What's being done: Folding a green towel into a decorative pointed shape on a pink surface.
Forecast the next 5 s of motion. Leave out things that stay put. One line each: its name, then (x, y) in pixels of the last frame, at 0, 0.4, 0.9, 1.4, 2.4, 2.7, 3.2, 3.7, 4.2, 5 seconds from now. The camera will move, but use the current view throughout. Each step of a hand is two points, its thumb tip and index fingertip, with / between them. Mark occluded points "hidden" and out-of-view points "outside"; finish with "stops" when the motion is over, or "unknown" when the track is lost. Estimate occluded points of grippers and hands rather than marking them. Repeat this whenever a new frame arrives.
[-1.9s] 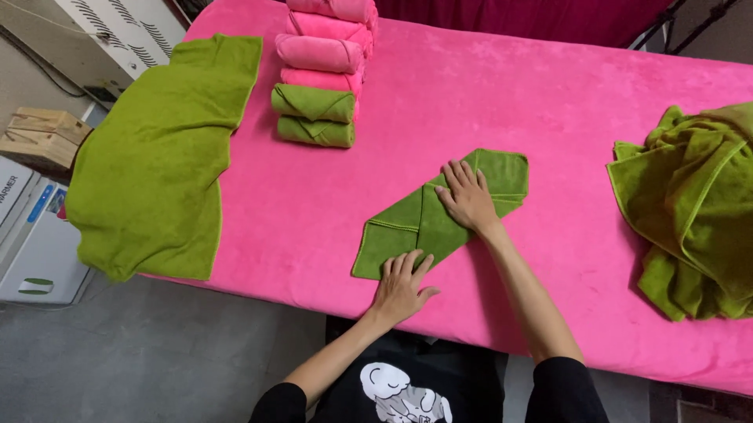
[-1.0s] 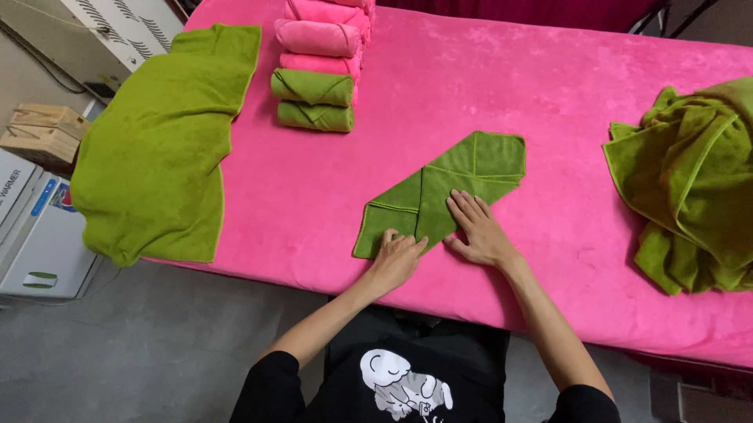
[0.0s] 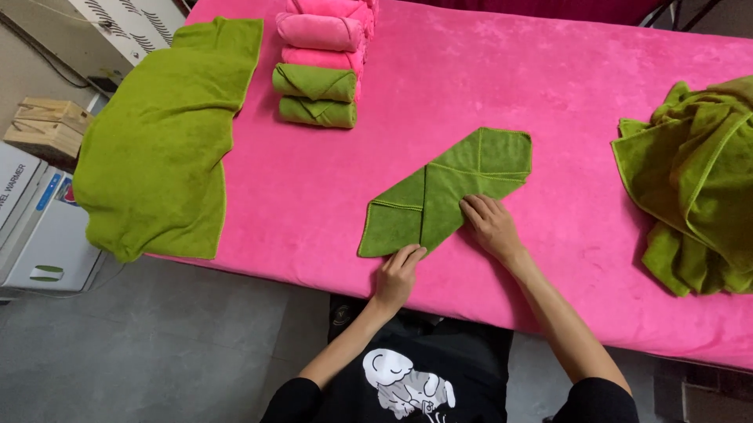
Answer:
green towel folded into a pointed strip: (446, 193) (448, 191) (449, 190) (448, 190) (406, 155) (420, 185) (437, 195) (446, 188) stops
left hand: (412, 257)/(425, 250) (412, 258)/(426, 250) (413, 258)/(427, 250) (411, 257)/(426, 248) (425, 73)/(431, 77) (453, 105)/(451, 106) (484, 130)/(482, 123) (427, 186)/(415, 168) (434, 261)/(419, 230) (405, 195)/(404, 193)
right hand: (468, 211)/(459, 201) (470, 213)/(465, 202) (472, 218)/(466, 183) (479, 208)/(469, 193) (441, 180)/(449, 189) (441, 179)/(441, 189) (460, 184)/(460, 194) (465, 182)/(464, 193) (467, 181)/(467, 191) (472, 174)/(482, 162)

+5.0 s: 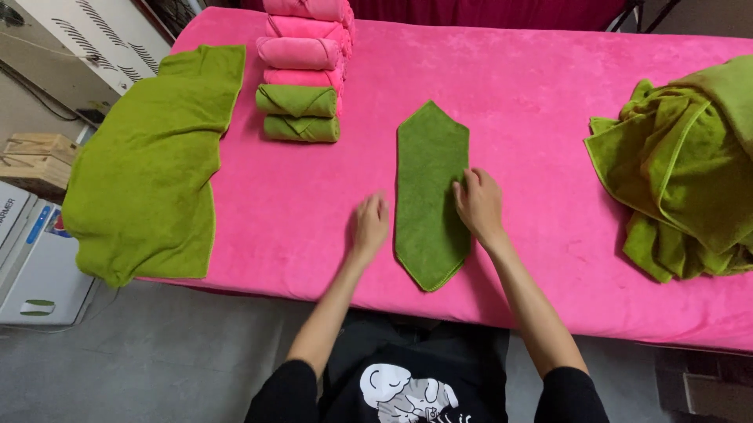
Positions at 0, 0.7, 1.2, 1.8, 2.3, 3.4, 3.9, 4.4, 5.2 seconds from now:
left hand: (391, 207)/(390, 205) (399, 179)/(396, 148) (423, 130)/(398, 113) (456, 94)/(443, 82) (448, 87)/(447, 81) (444, 137)/(442, 119) (439, 137)/(434, 115) (435, 138)/(434, 116) (411, 123)/(402, 104)
right hand: (455, 182)/(464, 170) (431, 172)/(452, 155) (468, 125)/(477, 117) (475, 121)/(477, 109) (475, 122)/(476, 118) (445, 136)/(456, 120) (444, 138)/(460, 117) (439, 146)/(440, 127) (416, 131)/(433, 111)

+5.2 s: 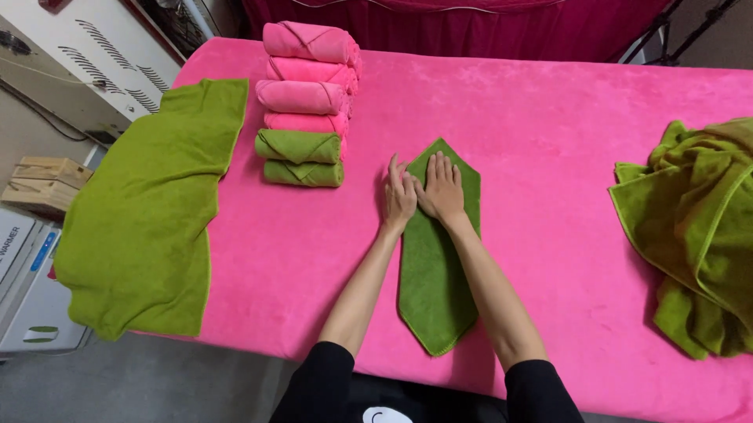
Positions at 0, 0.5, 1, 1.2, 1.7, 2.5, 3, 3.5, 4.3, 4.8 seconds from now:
left hand: (405, 174)/(397, 153) (414, 173)/(407, 152) (418, 175)/(410, 151) (422, 175)/(414, 151) (440, 189)/(441, 162) (445, 238)/(441, 211) (438, 283)/(439, 252) (428, 314)/(436, 284) (413, 335)/(445, 306) (425, 344)/(436, 338)
right hand: (411, 180)/(431, 156) (408, 143)/(428, 124) (407, 135)/(429, 116) (413, 133)/(431, 115) (446, 195)/(459, 177) (452, 234)/(459, 210) (456, 282)/(466, 247) (461, 318)/(459, 285) (464, 340)/(449, 310) (455, 352)/(450, 341)

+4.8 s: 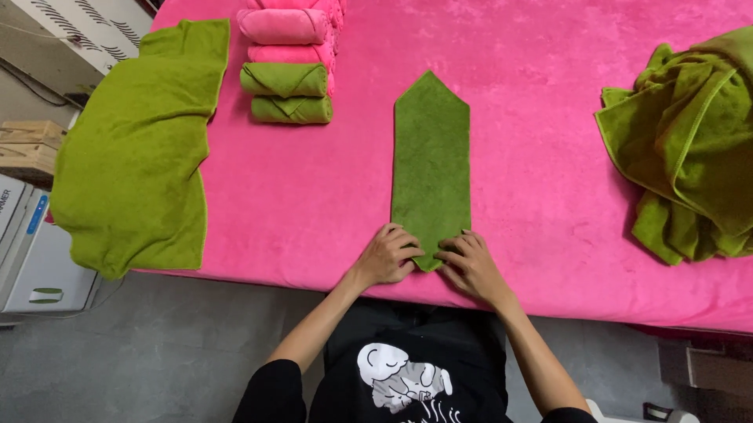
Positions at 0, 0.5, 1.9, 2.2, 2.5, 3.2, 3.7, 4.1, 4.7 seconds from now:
green towel folded into a pointed strip: (432, 173) (432, 169) (433, 166) (431, 166) (431, 165) (433, 159) (433, 159) (433, 156) (433, 153)
left hand: (412, 260)/(422, 255) (424, 259)/(420, 253) (420, 249)/(424, 246) (423, 254)/(426, 249) (425, 252)/(426, 246) (420, 237)/(424, 234) (425, 237)/(427, 233) (419, 231)/(422, 232) (426, 226)/(424, 230)
right hand: (439, 265)/(435, 256) (436, 258)/(439, 256) (444, 250)/(436, 245) (444, 257)/(434, 247) (447, 251)/(436, 246) (446, 241)/(436, 239) (443, 244)/(436, 233) (442, 229)/(439, 229) (448, 232)/(436, 227)

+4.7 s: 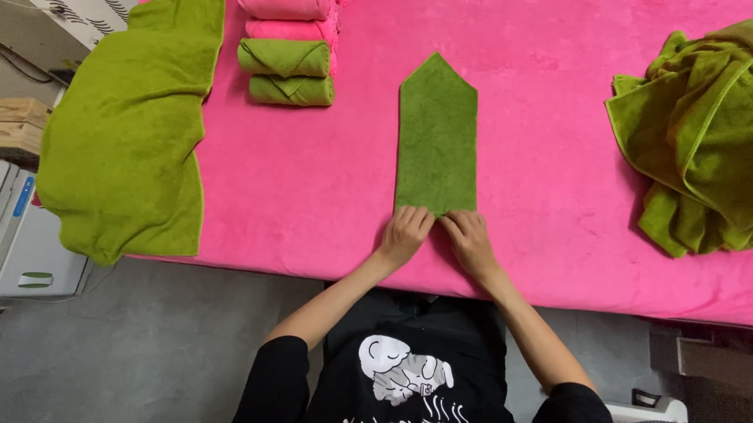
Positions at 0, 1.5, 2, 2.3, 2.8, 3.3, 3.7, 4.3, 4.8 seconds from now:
left hand: (430, 217)/(428, 221) (429, 204)/(431, 205) (429, 206)/(431, 205) (429, 206)/(430, 205) (425, 200)/(426, 204) (421, 202)/(428, 198) (422, 200)/(427, 193) (419, 185)/(416, 178) (412, 188)/(414, 180)
right hand: (451, 223)/(440, 218) (446, 203)/(441, 203) (445, 204)/(442, 205) (446, 205)/(442, 205) (452, 212)/(443, 202) (456, 212)/(442, 199) (455, 205)/(442, 193) (447, 187)/(442, 181) (444, 196)/(437, 189)

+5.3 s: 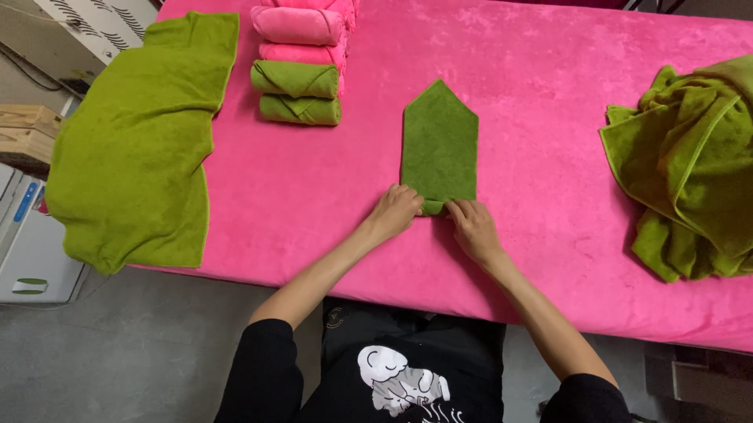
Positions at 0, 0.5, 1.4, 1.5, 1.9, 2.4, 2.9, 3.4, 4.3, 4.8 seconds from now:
green towel folded into a pointed strip: (440, 152) (440, 147) (441, 146) (441, 145) (441, 146) (441, 143) (440, 141) (443, 138) stops
left hand: (419, 207)/(416, 205) (424, 202)/(422, 196) (427, 200)/(429, 194) (427, 200)/(429, 194) (422, 198)/(426, 197) (427, 200)/(427, 189) (428, 192)/(430, 182) (428, 188)/(435, 180) (423, 184)/(427, 174) (429, 171)/(428, 165)
right hand: (453, 210)/(446, 203) (448, 202)/(445, 197) (451, 195)/(453, 187) (455, 200)/(455, 192) (462, 201)/(454, 191) (462, 197)/(457, 187) (459, 193)/(450, 185) (455, 195)/(447, 178) (449, 183)/(447, 172) (449, 173)/(445, 168)

